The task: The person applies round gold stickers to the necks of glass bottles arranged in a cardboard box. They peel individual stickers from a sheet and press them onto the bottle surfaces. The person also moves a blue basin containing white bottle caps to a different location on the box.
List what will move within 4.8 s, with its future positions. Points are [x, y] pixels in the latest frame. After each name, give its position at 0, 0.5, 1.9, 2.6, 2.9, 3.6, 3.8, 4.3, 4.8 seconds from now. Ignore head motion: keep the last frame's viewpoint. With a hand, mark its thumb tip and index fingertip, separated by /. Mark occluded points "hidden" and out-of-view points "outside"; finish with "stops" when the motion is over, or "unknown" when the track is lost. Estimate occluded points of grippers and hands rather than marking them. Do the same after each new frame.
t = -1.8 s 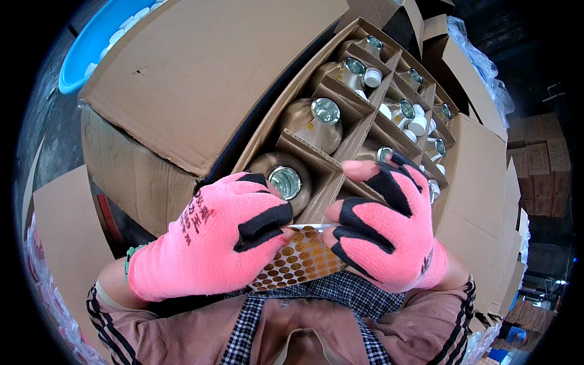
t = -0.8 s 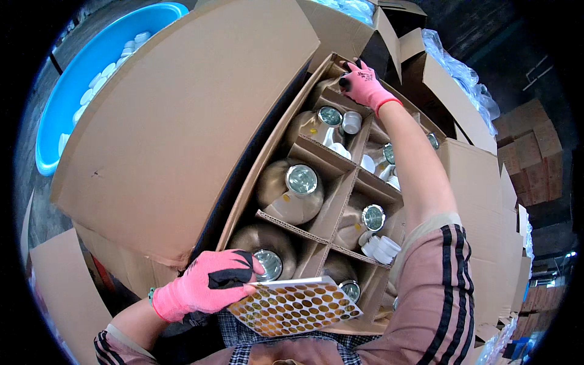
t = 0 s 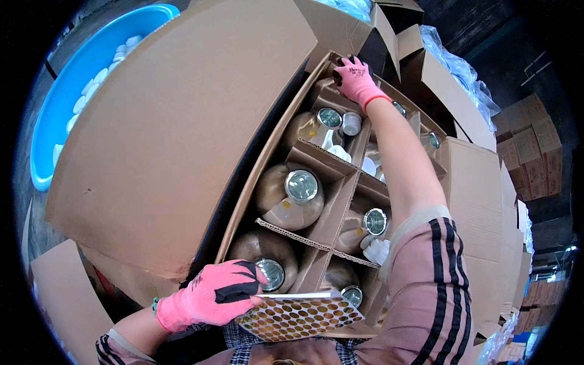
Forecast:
sheet of round gold stickers: [299, 316] [296, 304] [322, 331] [348, 295] [344, 285] [309, 306] [302, 315] [312, 316] [326, 307]
blue basin of white caps: [84, 84] [84, 84] [84, 84] [84, 84] [80, 92] [121, 79] [277, 75] [386, 156] [386, 156]
left hand: [257, 302]/[257, 295] [254, 292]/[253, 282] [177, 267]/[178, 239] [55, 206]/[71, 200] [50, 156]/[70, 139] [57, 191]/[75, 164] [134, 180]/[163, 154] [204, 284]/[210, 250] [162, 312]/[153, 305]
right hand: [340, 86]/[336, 71] [404, 134]/[395, 121] [348, 341]/[338, 315] [374, 308]/[379, 293] [368, 305]/[379, 294] [343, 322]/[355, 306] [340, 325]/[354, 311] [351, 326]/[359, 310] [360, 308]/[370, 289]

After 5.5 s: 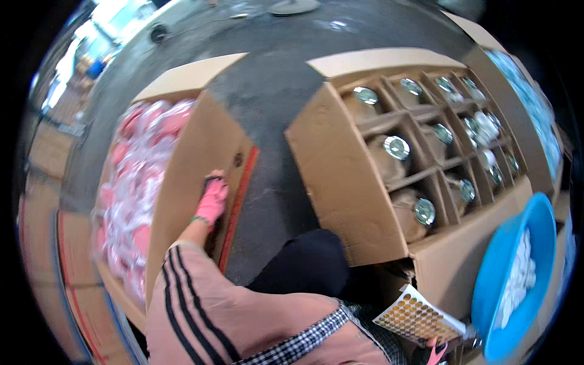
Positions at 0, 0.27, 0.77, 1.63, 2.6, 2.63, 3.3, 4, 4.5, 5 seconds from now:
sheet of round gold stickers: [418, 319] [421, 324] [405, 325] [419, 289] [399, 303] [399, 302] [406, 250] [377, 250] [376, 237] [375, 240]
cardboard box of bagged pink items: [164, 187] [177, 168] [213, 121] hidden [157, 173] [155, 173] [158, 137] hidden hidden hidden
left hand: [225, 196]/[229, 185] [213, 183]/[215, 168] [260, 157]/[263, 142] [344, 173]/[364, 155] [179, 244]/[178, 219] [180, 243]/[178, 219] [211, 205]/[217, 197] [337, 118]/[354, 105] [256, 148]/[257, 148] [237, 136]/[237, 137]
right hand: [436, 333]/[441, 329] [433, 339]/[439, 332] [423, 341]/[428, 333] [420, 317]/[422, 311] [414, 326]/[429, 317] [414, 327]/[428, 318] [437, 283]/[458, 271] [394, 270]/[395, 275] [393, 256]/[392, 257] [396, 261]/[397, 261]

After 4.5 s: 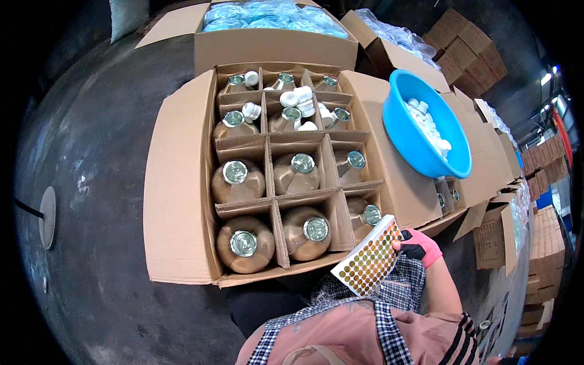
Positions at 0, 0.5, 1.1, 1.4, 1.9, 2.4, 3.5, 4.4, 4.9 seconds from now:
sheet of round gold stickers: [369, 257] [367, 257] [372, 250] [374, 249] [373, 250] [361, 247] [347, 239] [360, 259] [347, 271]
left hand: [228, 344]/[227, 342] [215, 361]/[215, 360] [226, 357]/[227, 358] [225, 354]/[226, 355] [211, 346]/[210, 348] [281, 284]/[286, 270] [313, 257]/[288, 237] [323, 264]/[314, 266] [335, 303]/[323, 264]
right hand: [392, 248]/[385, 244] [394, 244]/[386, 238] [396, 240]/[388, 232] [396, 238]/[390, 233] [397, 240]/[391, 238] [387, 244]/[385, 244] [377, 252]/[372, 233] [381, 262]/[405, 236] [382, 269]/[388, 261]

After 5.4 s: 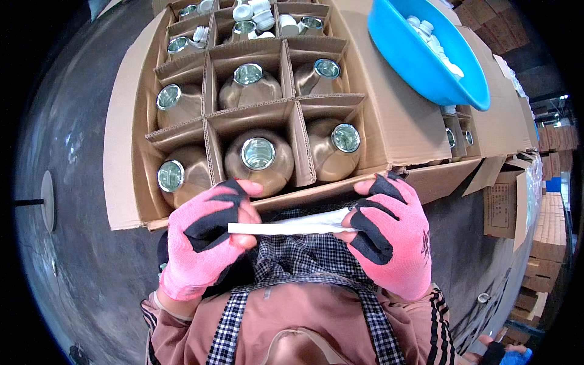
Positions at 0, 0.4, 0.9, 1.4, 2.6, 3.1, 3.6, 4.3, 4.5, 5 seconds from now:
sheet of round gold stickers: [292, 225] [282, 224] [281, 224] [275, 224] [298, 251] [296, 249] [294, 238] [275, 233] stops
round gold sticker: hidden hidden hidden [318, 224] [339, 170] [337, 163] [335, 156] stops
left hand: [263, 257]/[255, 216] [259, 239]/[253, 228] [255, 235]/[252, 228] [255, 228]/[249, 219] [272, 252]/[271, 239] [269, 248]/[269, 235] [265, 241]/[259, 229] [265, 239]/[260, 226] [260, 238]/[252, 222] [262, 239]/[256, 223]
right hand: [342, 238]/[353, 215] [332, 235]/[344, 217] [327, 234]/[337, 216] [328, 227]/[338, 217] [348, 169]/[348, 160] [345, 159]/[340, 148] [362, 204]/[370, 182] [321, 233]/[326, 219] [317, 229]/[314, 214] [319, 229]/[316, 222]

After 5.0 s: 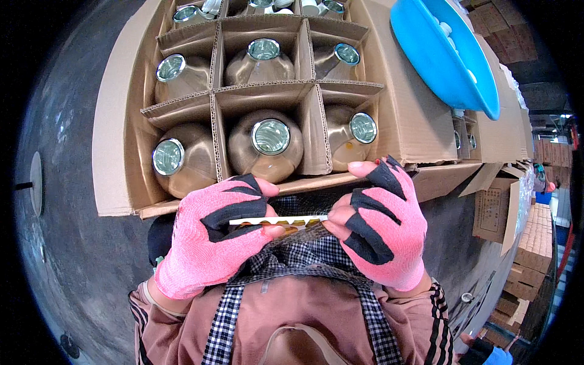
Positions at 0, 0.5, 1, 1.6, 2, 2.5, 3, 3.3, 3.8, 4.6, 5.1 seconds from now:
sheet of round gold stickers: [287, 228] [296, 267] [281, 265] [244, 229] [243, 229] [234, 235] [229, 232] [230, 233] [255, 235] [289, 298] [253, 248]
round gold sticker: [324, 222] [288, 169] [274, 168] [259, 167] stops
round gold sticker: hidden hidden hidden hidden hidden hidden [247, 230] [245, 226] [250, 254] [187, 201] [172, 186]
left hand: [279, 235]/[271, 216] [273, 274]/[276, 262] [261, 274]/[261, 260] [241, 241]/[235, 231] [241, 242]/[232, 226] [235, 244]/[226, 230] [228, 240]/[222, 225] [227, 237]/[218, 219] [239, 245]/[232, 227] [270, 309]/[276, 292] [234, 263]/[225, 244]
right hand: [337, 224]/[338, 219] [305, 170]/[302, 157] [281, 170]/[273, 159] [279, 235]/[278, 204] [286, 230]/[282, 210] [271, 235]/[273, 219] [277, 232]/[265, 227] [277, 232]/[263, 230] [269, 234]/[273, 227] [192, 184]/[181, 175] [196, 195]/[179, 158]

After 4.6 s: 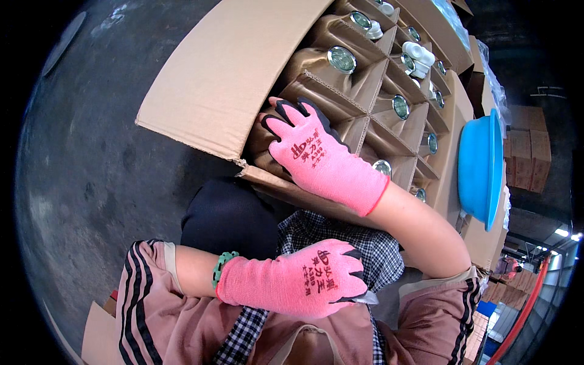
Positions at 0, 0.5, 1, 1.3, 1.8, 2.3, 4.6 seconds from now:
sheet of round gold stickers: [365, 298] [379, 254] [366, 235] [362, 242] [361, 243] [353, 233] [371, 261]
round gold sticker: [336, 191] [293, 159] stops
round gold sticker: hidden hidden hidden hidden hidden [362, 231] [414, 144]
left hand: [338, 306]/[353, 292] [349, 260]/[353, 243] [352, 233]/[354, 219] [353, 232]/[357, 221] [349, 231]/[356, 221] [351, 235]/[354, 225] [348, 236]/[349, 225]
right hand: [290, 166]/[285, 151] [396, 204]/[403, 173] [386, 238]/[395, 227] [383, 238]/[387, 226] [376, 234]/[386, 224] [370, 240]/[383, 227] [417, 141]/[427, 122]

